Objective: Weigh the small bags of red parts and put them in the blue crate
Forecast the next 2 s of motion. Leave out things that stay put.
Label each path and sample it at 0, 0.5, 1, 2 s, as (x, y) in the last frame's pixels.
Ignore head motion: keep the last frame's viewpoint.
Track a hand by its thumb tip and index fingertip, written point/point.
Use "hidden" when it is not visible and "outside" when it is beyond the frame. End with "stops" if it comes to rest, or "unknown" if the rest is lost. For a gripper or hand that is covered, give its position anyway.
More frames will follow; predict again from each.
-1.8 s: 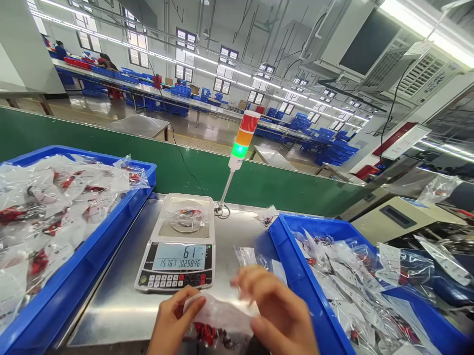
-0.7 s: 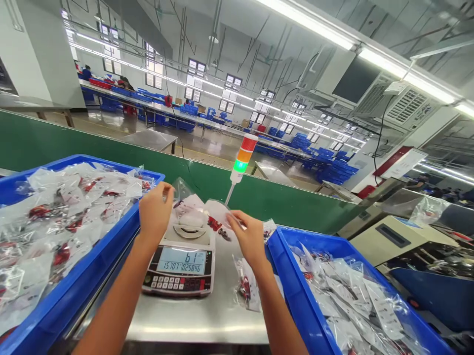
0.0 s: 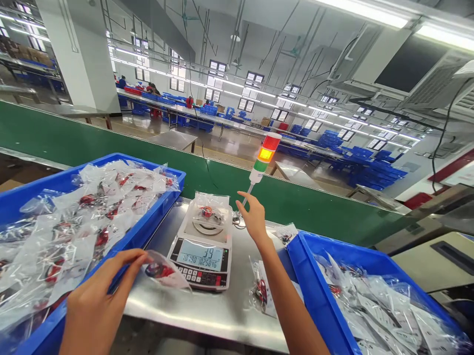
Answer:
clear bag of red parts: (163, 271) (160, 284) (157, 295) (210, 207)
clear bag of red parts: (209, 212) (209, 212) (209, 212) (223, 186)
right hand: (238, 201)/(236, 194) (237, 299)/(233, 300) (237, 293)/(233, 295) (228, 180)/(231, 183)

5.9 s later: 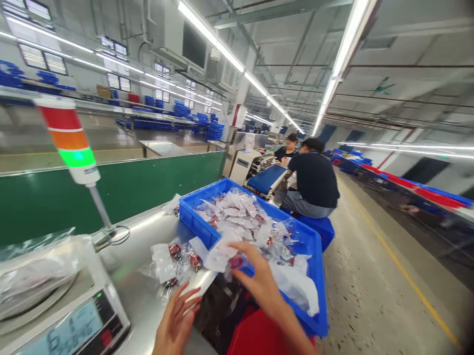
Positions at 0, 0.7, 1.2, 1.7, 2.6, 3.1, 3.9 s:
clear bag of red parts: (36, 271) (36, 271) (36, 271) (36, 271) outside outside outside
clear bag of red parts: (226, 256) (161, 324) (164, 335) (163, 330) (28, 260) (18, 299) (18, 299)
left hand: (186, 303)/(185, 285) (112, 351)/(126, 332) outside (118, 338)/outside unknown
right hand: (233, 268)/(227, 247) (168, 314)/(168, 315) (167, 315)/(164, 319) unknown

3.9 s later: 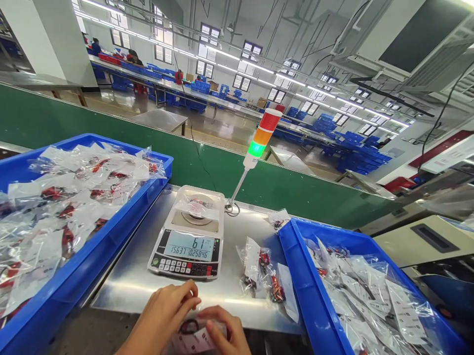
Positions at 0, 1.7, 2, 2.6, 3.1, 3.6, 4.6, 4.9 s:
clear bag of red parts: (194, 333) hidden hidden (124, 269) stops
clear bag of red parts: (199, 208) (199, 208) (199, 208) (206, 201) (106, 181) hidden hidden hidden
clear bag of red parts: hidden hidden hidden (331, 246) (201, 206) (201, 206) (172, 174) (110, 177)
clear bag of red parts: hidden hidden hidden hidden hidden hidden (242, 202) (207, 206)
right hand: (206, 323)/(196, 319) outside (396, 344)/(380, 318) (347, 263)/(342, 254) (235, 217)/(222, 206) unknown

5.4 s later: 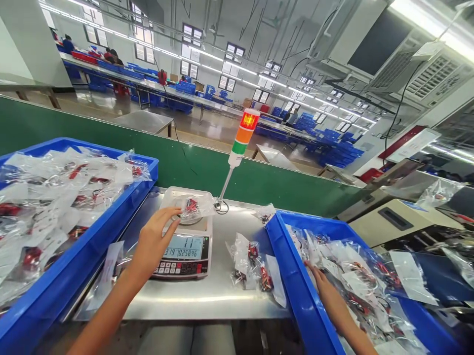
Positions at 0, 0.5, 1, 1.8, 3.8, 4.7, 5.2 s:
clear bag of red parts: (194, 206) (194, 206) (194, 204) (252, 221) (239, 242) stops
clear bag of red parts: hidden hidden (270, 219) (182, 209) hidden hidden hidden
clear bag of red parts: hidden hidden hidden hidden (293, 199) (184, 206) (184, 206)
left hand: (179, 219)/(183, 213) (191, 217)/(195, 213) (187, 197)/(191, 196) (154, 221)/(159, 216) unknown
right hand: (309, 280)/(304, 264) (315, 278)/(314, 282) (286, 224)/(283, 227) (254, 228)/(252, 224) (296, 207)/(292, 204) (297, 247)/(291, 245) (313, 254)/(314, 246)

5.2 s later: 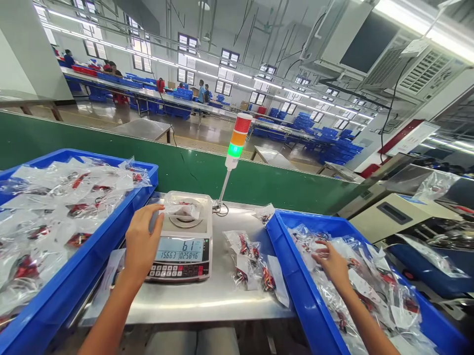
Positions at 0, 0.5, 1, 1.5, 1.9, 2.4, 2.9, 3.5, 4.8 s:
clear bag of red parts: (182, 209) (187, 207) (82, 191) hidden hidden hidden hidden hidden hidden
clear bag of red parts: hidden (252, 198) (193, 211) (193, 211) (193, 211) (213, 209) (79, 175) hidden hidden
clear bag of red parts: hidden hidden hidden hidden hidden (330, 238) (188, 210) (182, 211) (220, 201)
left hand: (162, 213)/(165, 209) (181, 197)/(183, 200) (65, 184)/(64, 175) (161, 235)/(166, 231) (161, 233)/(165, 230) (211, 226)/(217, 214) (67, 177)/(68, 170) (140, 217)/(144, 209) (210, 201)/(216, 203)
right hand: (314, 252)/(314, 244) (268, 204)/(263, 197) (224, 212)/(215, 211) (292, 238)/(288, 234) (303, 267)/(296, 255) (336, 241)/(333, 241) (208, 205)/(195, 205) (297, 256)/(293, 246) (315, 213)/(315, 218)

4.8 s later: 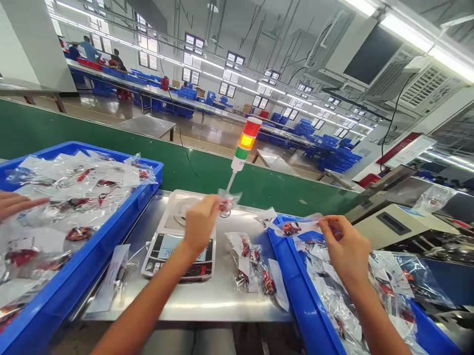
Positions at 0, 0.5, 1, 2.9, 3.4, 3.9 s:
clear bag of red parts: (115, 278) (121, 269) (196, 192) (127, 274) stops
clear bag of red parts: (226, 202) (239, 249) (239, 249) hidden hidden hidden
clear bag of red parts: (293, 228) (294, 235) (294, 243) (196, 210) stops
clear bag of red parts: hidden hidden hidden (236, 308) (203, 294) (191, 334)
left hand: (220, 202)/(224, 204) (118, 290)/(112, 273) (184, 199)/(187, 193) unknown
right hand: (322, 219)/(321, 224) (322, 229)/(323, 234) (322, 238)/(320, 243) (257, 274)/(260, 285) (226, 301)/(217, 294) (237, 298)/(224, 294)

